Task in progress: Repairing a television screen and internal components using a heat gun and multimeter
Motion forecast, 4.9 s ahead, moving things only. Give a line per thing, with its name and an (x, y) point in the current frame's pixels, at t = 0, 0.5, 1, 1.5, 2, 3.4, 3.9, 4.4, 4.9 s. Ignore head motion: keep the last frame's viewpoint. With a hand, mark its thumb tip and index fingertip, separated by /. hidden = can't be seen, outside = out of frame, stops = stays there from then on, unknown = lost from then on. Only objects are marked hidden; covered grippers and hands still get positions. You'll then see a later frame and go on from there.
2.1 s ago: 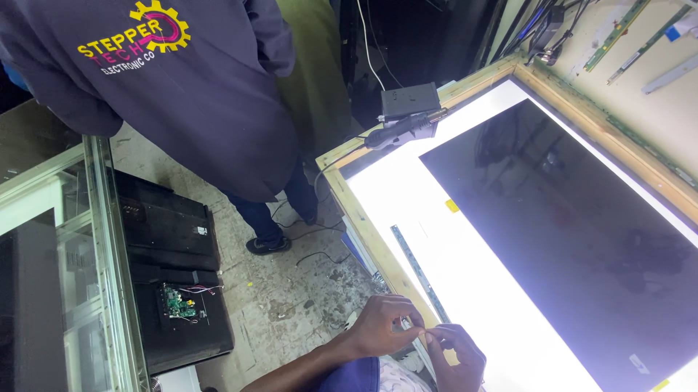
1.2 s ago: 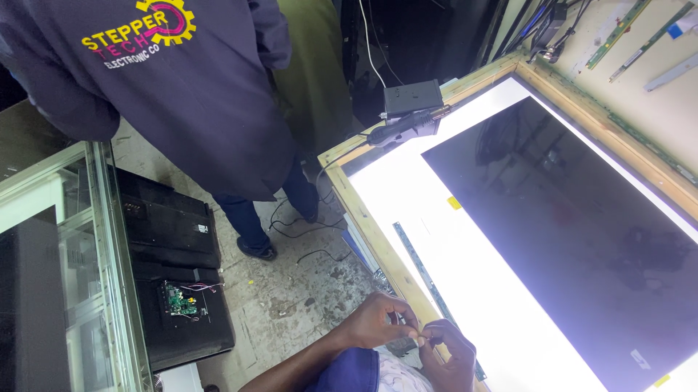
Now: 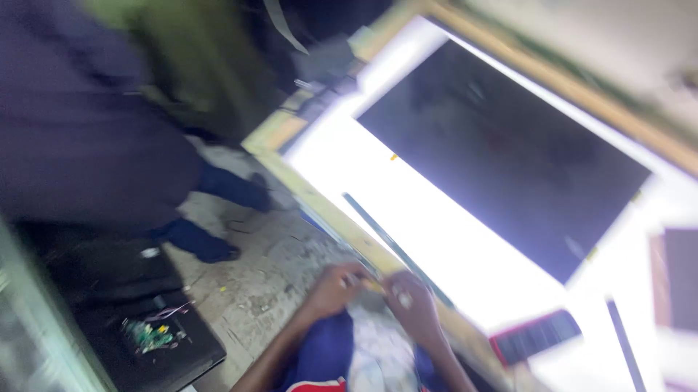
red digital multimeter: (534, 338) (568, 326) (567, 349) (599, 378) (590, 377) stops
small yellow film piece: (373, 285) (337, 256) hidden hidden hidden hidden hidden hidden hidden
left hand: (367, 283)/(369, 280) (323, 245)/(322, 249) (323, 244)/(320, 245) (351, 260)/(348, 261) (390, 271)/(386, 273) (411, 280)/(409, 282) (427, 279)/(425, 281) (415, 281)/(413, 282) (415, 281)/(412, 284)
right hand: (386, 287)/(385, 286) (500, 318)/(519, 312) (520, 362)/(541, 348) (568, 387)/(588, 380) outside outside outside outside outside

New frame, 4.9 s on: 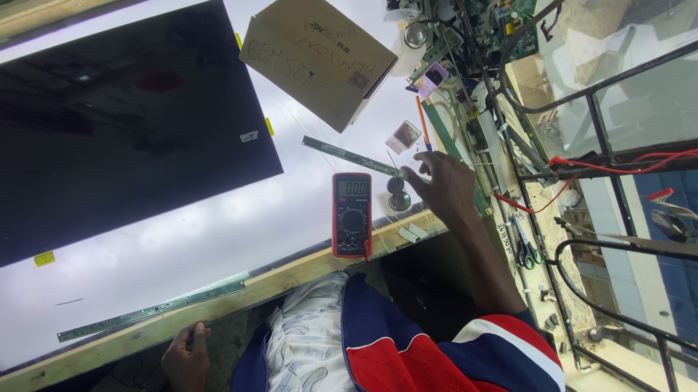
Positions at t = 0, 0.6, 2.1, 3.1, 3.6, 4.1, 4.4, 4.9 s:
left hand: (197, 325)/(205, 322) (193, 364)/(201, 362) (184, 358)/(191, 354) (184, 363)/(192, 359) (185, 350)/(193, 344) (192, 319)/(202, 314) (170, 340)/(181, 333) (155, 356)/(165, 348)
right hand: (403, 166)/(415, 160) outside (410, 36)/(419, 34) outside/(439, 20) (422, 112)/(423, 106) (420, 208)/(406, 193) (405, 205)/(403, 204) (402, 199)/(398, 201)

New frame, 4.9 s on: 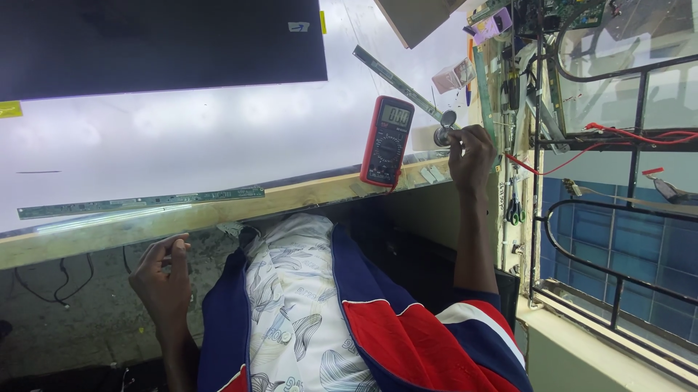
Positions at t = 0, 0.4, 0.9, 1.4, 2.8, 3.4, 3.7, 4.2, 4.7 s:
long green circuit board strip: (142, 203) (142, 203) (142, 203) (142, 203) (142, 203) (142, 203) (113, 199) (164, 210) (158, 173)
small white cotton wad: (449, 133) (449, 134) (450, 135) (450, 135) hidden hidden (103, 219) (89, 217) (91, 211)
left hand: (178, 243)/(186, 237) (173, 243)/(182, 237) (173, 241)/(185, 235) (174, 241)/(184, 235) (144, 218)/(118, 208) (73, 213)/(6, 229) (69, 216)/(7, 227) (90, 240)/(67, 238) (72, 275)/(75, 279)
right hand: (454, 134)/(450, 135) (453, 136)/(451, 136) (451, 134)/(450, 137) (452, 134)/(451, 136) (456, 137)/(453, 138) (375, 131)/(374, 137) (101, 215)/(110, 217) (87, 217)/(90, 212) (87, 212)/(95, 207)

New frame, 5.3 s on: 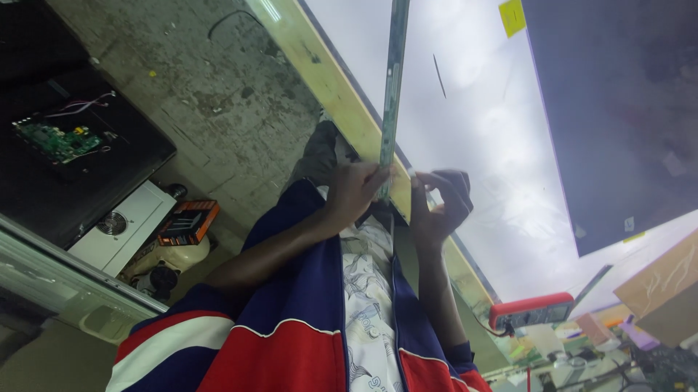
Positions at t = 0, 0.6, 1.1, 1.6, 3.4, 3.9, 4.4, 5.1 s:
long green circuit board strip: (393, 82) (408, 78) (408, 91) (409, 83) hidden (371, 107) (385, 102) (409, 93)
small white cotton wad: (413, 175) (417, 163) (418, 155) (417, 163) (576, 376) (578, 377) (527, 317) (419, 191)
left hand: (391, 159)/(377, 185) (423, 164)/(416, 97) stops
right hand: (411, 171)/(419, 173) (421, 162)/(421, 166) (422, 154)/(419, 162) (424, 160)/(417, 169) (574, 378)/(577, 376) (578, 378)/(577, 377) (583, 384)/(578, 380) (426, 189)/(424, 196)

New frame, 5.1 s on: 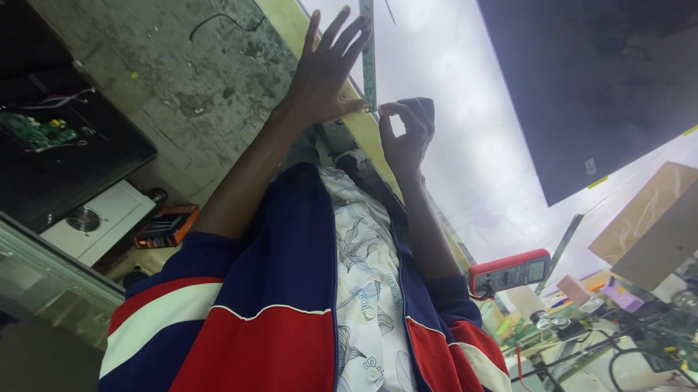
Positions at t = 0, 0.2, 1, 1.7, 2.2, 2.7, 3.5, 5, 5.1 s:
long green circuit board strip: (368, 27) (366, 20) (364, 8) (367, 9) (365, 17) (366, 12) (410, 89) (335, 40) (335, 37)
small white cotton wad: (378, 110) (373, 104) (369, 94) (369, 100) (372, 88) (380, 76) (553, 269) outside outside
left hand: (376, 107)/(371, 27) (372, 105)/(370, 22) (379, 105)/(367, 21) (377, 105)/(369, 23) (376, 102)/(368, 22) (380, 101)/(370, 24) (418, 136)/(402, 78) (343, 38)/outside (342, 38)/outside
right hand: (386, 109)/(383, 115) (379, 102)/(375, 107) (374, 89)/(371, 95) (374, 96)/(371, 102) (376, 88)/(373, 96) (389, 77)/(385, 85) (554, 273)/(550, 273) outside outside

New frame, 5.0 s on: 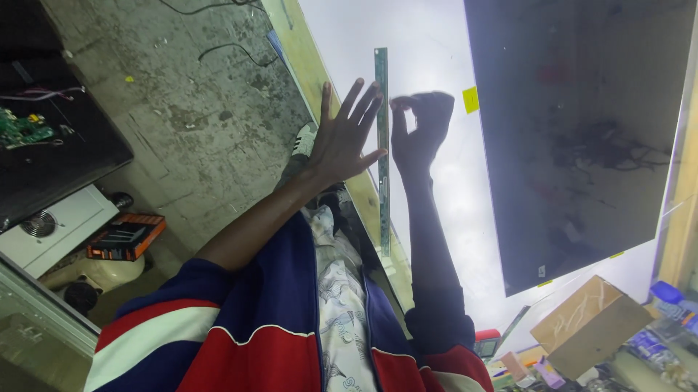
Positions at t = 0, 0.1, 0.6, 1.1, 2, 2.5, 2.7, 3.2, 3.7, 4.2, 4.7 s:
long green circuit board strip: (383, 152) (381, 146) (379, 138) (379, 139) (389, 167) (384, 176) (382, 179) (452, 259) (467, 278) (494, 317) (515, 365)
long green circuit board strip: (510, 330) (510, 330) (510, 330) (510, 330) (510, 330) (510, 330) (510, 330) (510, 330) (506, 360) outside (561, 391)
small white cotton wad: (392, 102) (390, 85) (387, 60) (385, 47) hidden hidden hidden hidden hidden hidden hidden
left hand: (388, 150)/(383, 95) (387, 149)/(384, 95) (387, 151)/(382, 97) (389, 154)/(379, 95) (370, 138)/(362, 92) unknown
right hand: (397, 98)/(395, 104) (394, 82)/(390, 87) (393, 62)/(388, 67) (396, 52)/(387, 60) (440, 218)/(444, 221) outside outside outside (486, 377)/(491, 385) outside outside

